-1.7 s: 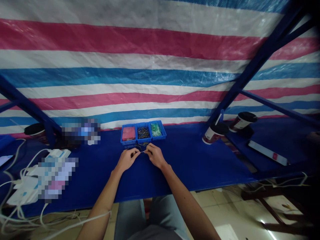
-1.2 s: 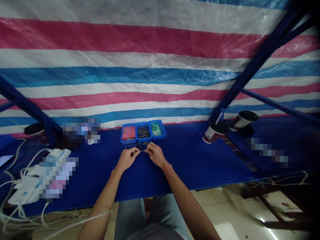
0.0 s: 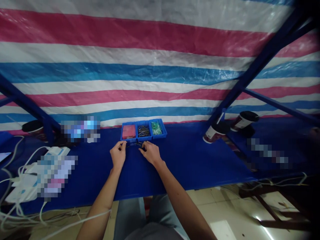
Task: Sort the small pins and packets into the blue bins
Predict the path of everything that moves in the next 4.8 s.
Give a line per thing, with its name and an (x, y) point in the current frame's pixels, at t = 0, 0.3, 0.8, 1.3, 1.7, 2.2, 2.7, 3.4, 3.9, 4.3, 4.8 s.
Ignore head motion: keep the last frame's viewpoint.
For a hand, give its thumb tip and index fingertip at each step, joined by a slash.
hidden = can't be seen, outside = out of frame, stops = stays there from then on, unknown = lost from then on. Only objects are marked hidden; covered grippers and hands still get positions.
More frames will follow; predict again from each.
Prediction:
small black tool: (120, 148) (120, 149) (128, 150) (133, 150) (131, 151) (132, 152) stops
thin metal pin: hidden hidden (140, 144) (142, 143) (141, 146) (141, 150) stops
left hand: (126, 142)/(126, 143) (125, 146)/(125, 145) (133, 148)/(134, 148) (138, 148)/(140, 145) (139, 148)/(140, 145) (139, 149)/(140, 150) (140, 150)/(141, 151) stops

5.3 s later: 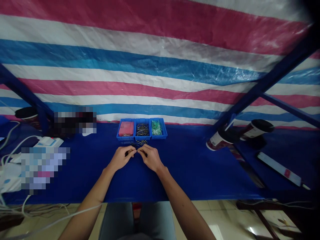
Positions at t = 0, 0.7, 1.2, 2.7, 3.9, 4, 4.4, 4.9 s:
small black tool: (127, 153) (127, 153) (127, 154) (127, 154) (126, 153) (127, 153) (122, 149) (127, 149)
thin metal pin: (137, 151) (137, 152) (137, 152) (137, 151) (137, 150) (138, 150) (138, 144) (144, 136)
left hand: (136, 151)/(136, 153) (136, 151)/(136, 155) (136, 151)/(137, 154) (136, 152)/(136, 154) (135, 150)/(134, 155) (135, 150)/(135, 155) (130, 145)/(131, 146) (132, 147)/(133, 145)
right hand: (140, 151)/(137, 152) (139, 151)/(138, 153) (139, 151)/(138, 153) (139, 151)/(138, 154) (141, 149)/(139, 152) (142, 149)/(140, 153) (145, 144)/(142, 145) (146, 136)/(143, 135)

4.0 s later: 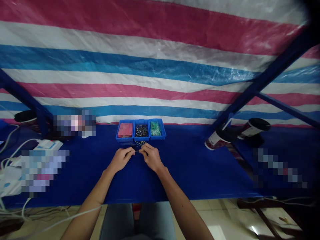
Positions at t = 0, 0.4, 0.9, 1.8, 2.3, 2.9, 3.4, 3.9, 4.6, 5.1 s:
thin metal pin: (137, 151) (137, 145) (143, 137) hidden hidden hidden hidden hidden hidden hidden
left hand: (134, 151)/(134, 156) (130, 147)/(131, 147) (131, 149)/(132, 147) (133, 150)/(133, 150) (133, 152)/(134, 151) (134, 151)/(136, 151) (134, 151)/(135, 151) (134, 150)/(134, 150) (134, 151)/(136, 152) (134, 151)/(135, 153)
right hand: (141, 150)/(139, 154) (144, 145)/(141, 146) (145, 137)/(142, 136) (140, 150)/(138, 148) (139, 151)/(138, 152) (137, 150)/(136, 150) (137, 150)/(135, 148) (138, 150)/(136, 150) stops

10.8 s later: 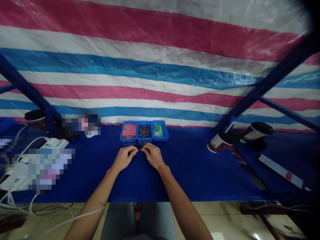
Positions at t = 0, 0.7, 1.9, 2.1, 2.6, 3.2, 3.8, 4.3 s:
thin metal pin: (140, 150) (139, 151) (139, 150) (139, 151) (140, 151) (140, 147) (147, 137) hidden
left hand: (137, 150)/(138, 152) (138, 151)/(139, 153) (138, 151)/(139, 153) (138, 151)/(139, 154) (138, 151)/(139, 154) (135, 148)/(136, 152) (132, 146)/(132, 144) (132, 148)/(133, 148)
right hand: (143, 149)/(142, 150) (142, 150)/(139, 151) (141, 151)/(139, 151) (141, 150)/(138, 151) (142, 149)/(141, 152) (144, 147)/(140, 148) (149, 138)/(146, 137) (143, 146)/(140, 146)

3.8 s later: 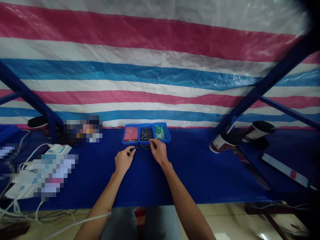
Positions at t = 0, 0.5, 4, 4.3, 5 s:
left hand: (135, 150)/(135, 148) (135, 151)/(136, 152) (140, 154)/(141, 153) stops
right hand: (151, 142)/(148, 140) (145, 149)/(143, 149) unknown

